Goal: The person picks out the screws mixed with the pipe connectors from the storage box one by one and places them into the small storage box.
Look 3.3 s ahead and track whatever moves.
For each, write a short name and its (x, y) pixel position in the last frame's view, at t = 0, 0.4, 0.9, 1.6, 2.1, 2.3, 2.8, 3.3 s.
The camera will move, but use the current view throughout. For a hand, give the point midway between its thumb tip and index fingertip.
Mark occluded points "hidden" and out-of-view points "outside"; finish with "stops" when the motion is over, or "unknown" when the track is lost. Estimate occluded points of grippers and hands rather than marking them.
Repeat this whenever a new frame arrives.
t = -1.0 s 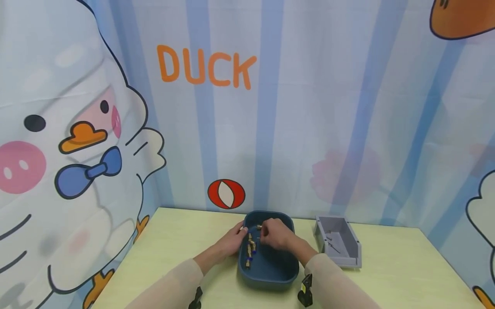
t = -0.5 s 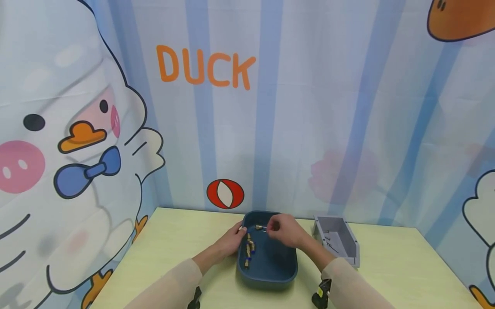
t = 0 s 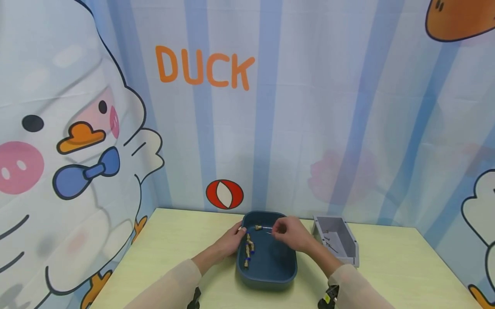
small silver screw: (268, 228) (272, 229) (286, 228) (318, 221) (330, 222) (331, 222) (326, 233) (326, 233)
right hand: (271, 227) (275, 226) (286, 224) (313, 219) (325, 219) (327, 218) (327, 219) (322, 221)

